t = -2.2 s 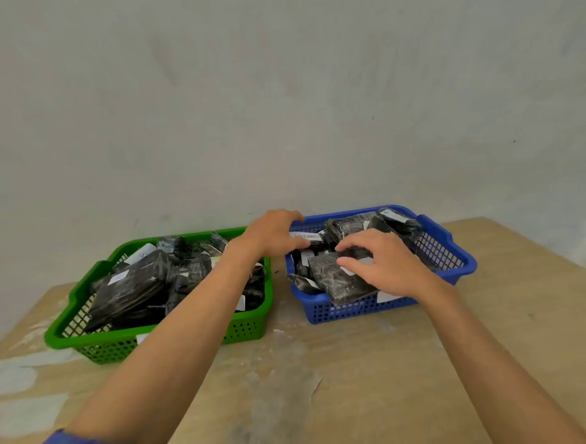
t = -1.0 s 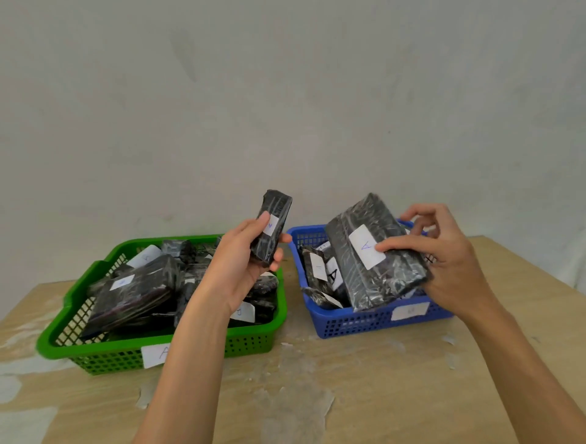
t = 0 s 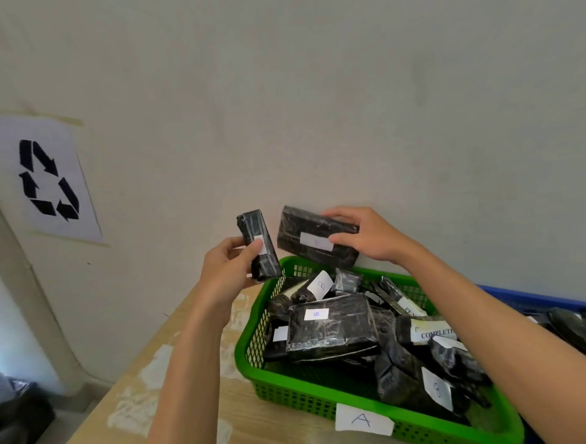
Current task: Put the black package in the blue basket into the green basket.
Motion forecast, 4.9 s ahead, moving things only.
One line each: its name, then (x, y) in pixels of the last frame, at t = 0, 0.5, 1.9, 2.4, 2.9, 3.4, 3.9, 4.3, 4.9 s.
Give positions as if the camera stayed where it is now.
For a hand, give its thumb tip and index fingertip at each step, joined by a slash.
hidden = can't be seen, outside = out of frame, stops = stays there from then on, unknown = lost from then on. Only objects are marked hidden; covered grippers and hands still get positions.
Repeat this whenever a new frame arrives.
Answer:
large flat black package labeled A: (317, 238) (338, 250) (340, 254) stops
narrow black package with small label: (259, 244) (301, 242) (290, 251) stops
long black package labeled B and EXCLUDED: (288, 298) (288, 298) (314, 276) (298, 221) (379, 216) (552, 273) outside outside outside
slim black package labeled B: (316, 287) (316, 287) (346, 230) (364, 258) (414, 274) outside outside outside outside
left hand: (257, 239)/(256, 237) (304, 241)/(295, 232) (295, 263)/(305, 261) (285, 246)/(284, 233) (362, 246)/(359, 234) (551, 293)/(560, 286) outside outside outside
right hand: (330, 239)/(315, 216) (352, 249)/(341, 228) (331, 255)/(341, 249) (363, 268)/(361, 251) (421, 281)/(415, 265) outside outside outside outside

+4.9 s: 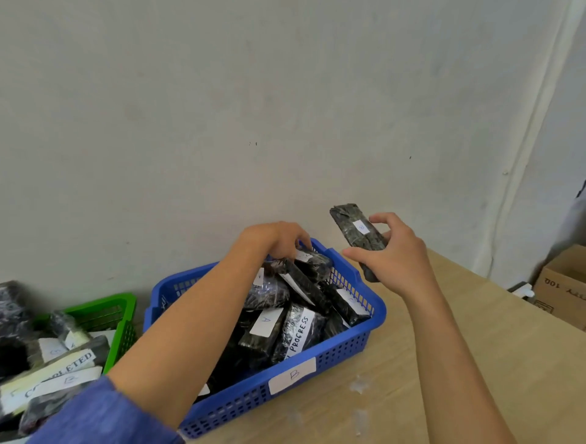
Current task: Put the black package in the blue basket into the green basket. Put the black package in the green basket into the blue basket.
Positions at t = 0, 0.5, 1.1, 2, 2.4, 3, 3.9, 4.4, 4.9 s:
long black package labeled B and EXCLUDED: (360, 234) (308, 253) hidden hidden hidden hidden hidden hidden hidden
thick rounded black package labeled A: (311, 262) (252, 211) (189, 255) (184, 261) (180, 258) outside outside outside outside
slim smooth black package with small label: (303, 287) (303, 287) (287, 281) (286, 270) (262, 278) (11, 323) outside stops
small black block package labeled B: outside outside outside outside outside outside outside outside (67, 290)
left hand: (288, 256)/(308, 248) (250, 220)/(254, 210) (172, 264)/(192, 248) (158, 268)/(178, 251) (144, 266)/(179, 257) outside outside outside outside
right hand: (345, 251)/(367, 219) (305, 269)/(318, 243) (278, 300)/(275, 265) (253, 247)/(277, 256) (273, 235)/(244, 253) (27, 281)/(3, 304) outside outside (68, 290)/(77, 268)

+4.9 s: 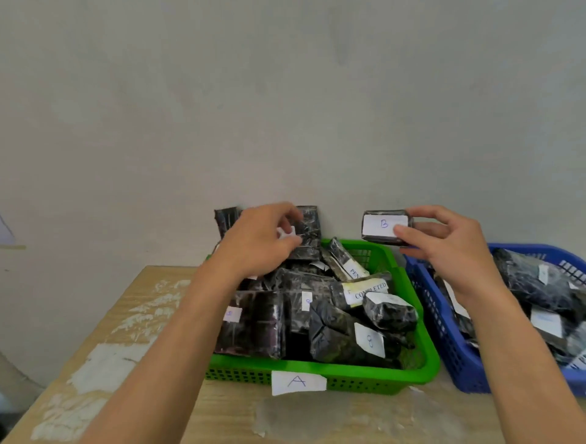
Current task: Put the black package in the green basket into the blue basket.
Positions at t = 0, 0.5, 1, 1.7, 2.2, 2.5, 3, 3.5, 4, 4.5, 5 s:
small black block package labeled B: (385, 227) (390, 226) (390, 218) outside outside outside stops
flat black package labeled B: (316, 267) (321, 247) (326, 227) (526, 206) (558, 251) (549, 261) stops
square shiny black package with small A label: (533, 279) (533, 279) (533, 279) (533, 279) (533, 279) (533, 279) (538, 272) (492, 259) (305, 205) (219, 204) (236, 213)
black package labeled IN PROGRESS and A: (577, 352) (577, 352) (577, 352) (577, 352) (577, 352) (577, 352) outside outside (500, 243) (284, 244) (300, 262)
left hand: (301, 235)/(304, 221) (343, 262)/(326, 255) (317, 210)/(309, 208) (507, 206)/(501, 195) (549, 241)/(541, 240) (570, 251)/(534, 239) (553, 286)/(532, 253) (487, 250)/(487, 244) (316, 216)/(294, 196) (221, 217)/(197, 204) (233, 218)/(207, 201)
right hand: (396, 228)/(403, 212) (400, 225)/(411, 213) (402, 218)/(414, 208) outside outside outside outside outside (538, 265)/(538, 255) (302, 253)/(308, 247) (327, 248)/(323, 245)

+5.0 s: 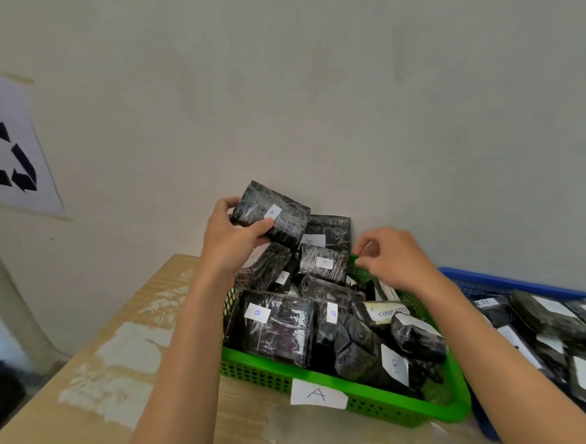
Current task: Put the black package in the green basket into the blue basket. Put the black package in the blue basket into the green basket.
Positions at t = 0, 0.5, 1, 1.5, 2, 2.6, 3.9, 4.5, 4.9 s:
square shiny black package with small A label: (272, 214) (298, 239) (287, 238) stops
long thin black package labeled PENDING: (385, 290) (379, 258) (419, 265) (448, 264) (496, 247) outside outside outside hidden
square black package with small B label: (328, 304) (328, 304) (328, 304) (343, 304) (400, 207) (563, 262) outside stops
flat black package labeled A: (578, 375) (578, 375) (578, 375) (578, 375) (578, 375) (578, 375) hidden (521, 291) (499, 269)
left hand: (270, 219)/(247, 199) (302, 234)/(289, 206) (346, 294)/(361, 275) (321, 336)/(348, 285) (421, 215)/(398, 178) (562, 274)/(513, 250) outside (515, 289)/(548, 288) (493, 274)/(495, 266)
right hand: (358, 262)/(354, 258) (363, 281)/(379, 259) (413, 276)/(417, 243) (444, 270)/(448, 245) (485, 247)/(502, 237) outside outside outside outside

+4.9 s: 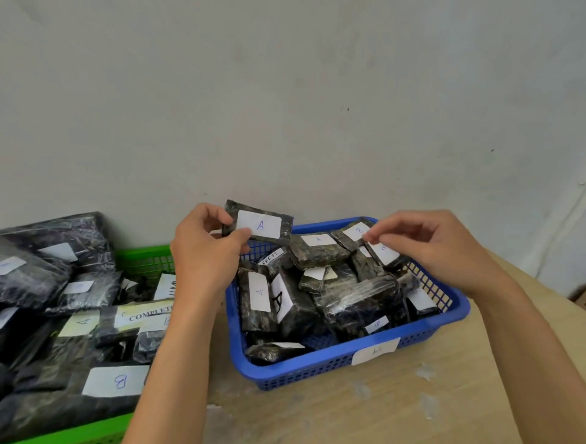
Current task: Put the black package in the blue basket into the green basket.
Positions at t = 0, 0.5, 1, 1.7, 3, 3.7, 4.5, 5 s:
flat black package labeled A: (259, 224) (238, 211) (62, 240) (28, 266) (69, 264) stops
thick black block package labeled A: (317, 248) (313, 246) (219, 169) (38, 315) (93, 317) stops
flat black package labeled COMPLETED and B: (139, 316) (139, 316) (139, 316) (139, 316) (191, 253) (233, 239) (368, 198) (332, 237)
small square black package labeled B and WINTER: (166, 287) (166, 287) (166, 287) (166, 287) (166, 287) (172, 240) (252, 217) (274, 225)
left hand: (245, 232)/(232, 226) (222, 222)/(211, 195) (29, 253)/(10, 242) outside (124, 249)/(140, 238) (185, 241)/(174, 215) (260, 255)/(237, 216) (267, 238)/(273, 214)
right hand: (381, 238)/(369, 235) (330, 276)/(300, 234) (208, 207)/(220, 149) (68, 352)/(38, 293) (197, 284)/(208, 264) (250, 259)/(255, 240) (398, 207)/(396, 193) (348, 238)/(355, 230)

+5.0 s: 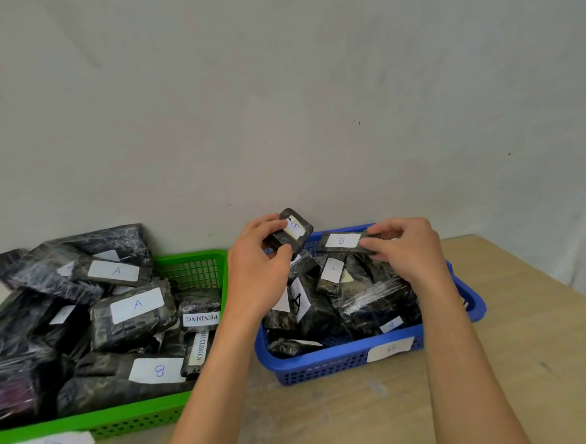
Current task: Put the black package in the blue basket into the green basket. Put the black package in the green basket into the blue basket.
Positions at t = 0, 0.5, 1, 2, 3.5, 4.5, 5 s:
flat black package labeled COMPLETED and B: (346, 242) (340, 247) (338, 256) stops
small square black package labeled B and WINTER: (290, 231) (283, 238) (276, 231) (334, 286) stops
thin narrow black package labeled A: (331, 274) (331, 274) (340, 257) (361, 218) (189, 237) (154, 281) hidden
black package with bold A label: (309, 305) (309, 305) (309, 305) (308, 297) (169, 283) stops
small black package labeled B and PENDING: (200, 311) (200, 311) (200, 311) (200, 311) (200, 311) (191, 322) (135, 307)
left hand: (285, 243)/(289, 221) (281, 248)/(282, 228) (275, 241)/(275, 222) (322, 333)/(307, 250) (181, 300)/(186, 237) (148, 330)/(150, 307) (143, 305)/(150, 285)
right hand: (361, 242)/(368, 234) (355, 257)/(368, 250) (311, 284)/(310, 280) (381, 223)/(374, 210) (217, 252)/(211, 232) (200, 338)/(207, 300) (156, 320)/(127, 296)

